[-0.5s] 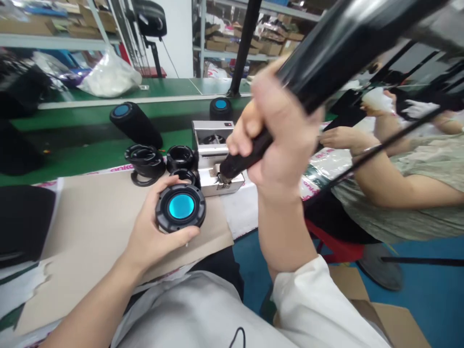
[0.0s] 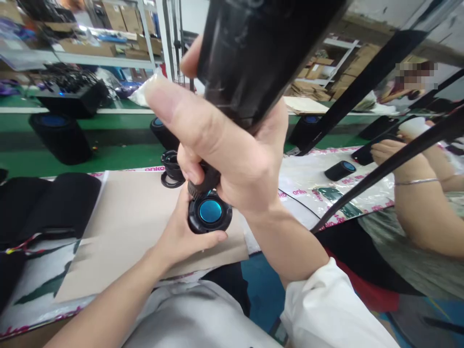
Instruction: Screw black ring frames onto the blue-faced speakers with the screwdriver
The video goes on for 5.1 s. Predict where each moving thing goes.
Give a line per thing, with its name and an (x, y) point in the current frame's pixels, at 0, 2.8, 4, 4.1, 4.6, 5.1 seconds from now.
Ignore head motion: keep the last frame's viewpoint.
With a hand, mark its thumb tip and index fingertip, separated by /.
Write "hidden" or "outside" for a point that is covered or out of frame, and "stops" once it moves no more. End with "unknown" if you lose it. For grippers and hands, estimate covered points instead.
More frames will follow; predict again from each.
black electric screwdriver: (243, 82) (210, 180) (169, 201) (179, 186) (185, 186) (185, 198)
black speaker with blue face: hidden (109, 208) (148, 215) (150, 214) (156, 215) (155, 217)
black ring frame: hidden (198, 193) (141, 214) (143, 212) (151, 212) (157, 213)
left hand: (227, 230)/(207, 180) (131, 223)/(73, 162) (161, 234)/(138, 186) (159, 239)/(143, 190) (161, 243)/(151, 186) (160, 248)/(149, 185)

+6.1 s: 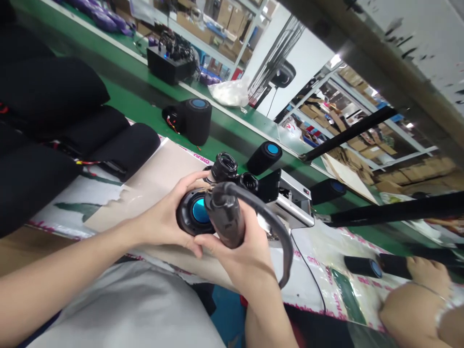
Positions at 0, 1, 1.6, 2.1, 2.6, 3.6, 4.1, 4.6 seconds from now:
black electric screwdriver: (227, 217) (379, 224) (447, 252) outside outside hidden (438, 226) hidden
black speaker with blue face: (199, 212) (241, 232) (243, 230) (244, 231) (241, 230) (243, 232) (243, 232) (240, 230)
black ring frame: (201, 210) (240, 231) (243, 229) (244, 230) (241, 228) (244, 230) (244, 230) (241, 228)
left hand: (203, 260)/(211, 171) (247, 254)/(251, 210) (249, 253)/(253, 208) (251, 255)/(255, 211) (246, 251)/(250, 209) (250, 253)/(255, 210) (248, 255)/(254, 210) (243, 250)/(251, 208)
right hand: (197, 234)/(217, 200) (380, 210)/(341, 213) (433, 199)/(408, 234) unknown

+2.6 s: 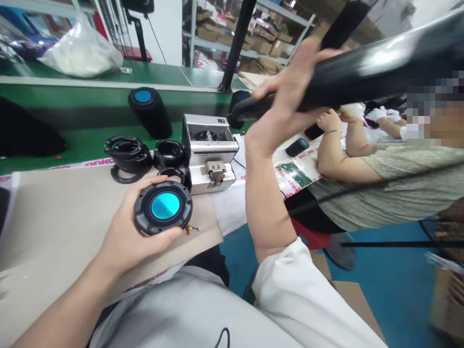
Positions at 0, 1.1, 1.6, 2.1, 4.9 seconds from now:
black electric screwdriver: (341, 82) hidden hidden hidden (298, 93)

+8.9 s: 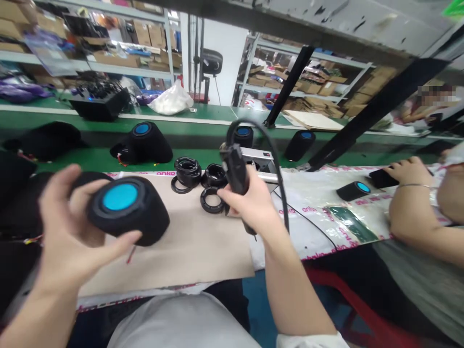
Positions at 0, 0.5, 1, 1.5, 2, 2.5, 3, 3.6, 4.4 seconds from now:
black electric screwdriver: (238, 179) (207, 199) (227, 217) (216, 247) (256, 220) (270, 220) (237, 235) (263, 237) (245, 224)
black speaker with blue face: hidden (157, 226) (171, 239) (190, 235) (208, 231) (204, 232) (208, 232) stops
black ring frame: (212, 200) (206, 204) (199, 208) (205, 216) (219, 234) (228, 216) (208, 232) (218, 228) (208, 230)
right hand: (216, 190)/(227, 179) (216, 215)/(212, 201) (197, 222)/(215, 208) (214, 263)/(209, 235) (232, 262)/(228, 208) (220, 244)/(241, 199) (204, 259)/(222, 211) (216, 260)/(239, 211) (212, 264)/(225, 208)

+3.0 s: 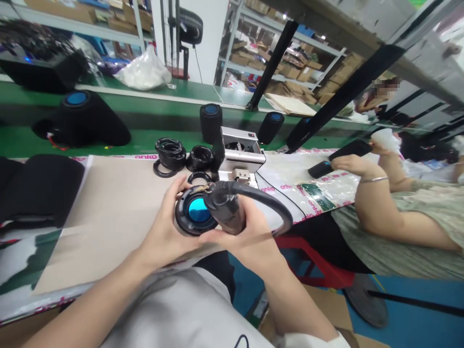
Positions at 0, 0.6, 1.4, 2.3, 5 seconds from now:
black electric screwdriver: (227, 210) (251, 209) (233, 199) (228, 193) (312, 126)
black speaker with blue face: (197, 211) (201, 210) (199, 208) (199, 206) (208, 198)
black ring frame: (198, 210) (208, 205) (198, 208) (198, 205) (209, 197)
left hand: (213, 235)/(187, 176) (213, 238)/(205, 184) (215, 237)/(196, 172) (214, 244)/(200, 179) (221, 214)/(209, 175)
right hand: (196, 234)/(211, 190) (207, 234)/(228, 187) (204, 238)/(214, 186) (202, 226)/(213, 179) (289, 123)/(280, 139)

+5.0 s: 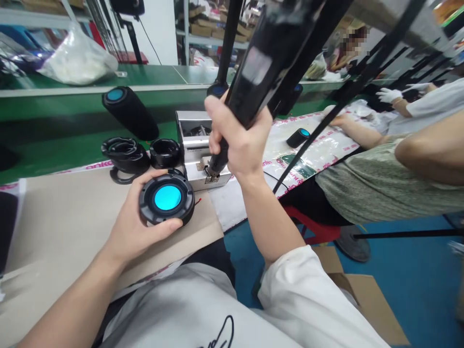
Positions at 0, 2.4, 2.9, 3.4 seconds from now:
black electric screwdriver: (250, 82) hidden (231, 110) hidden

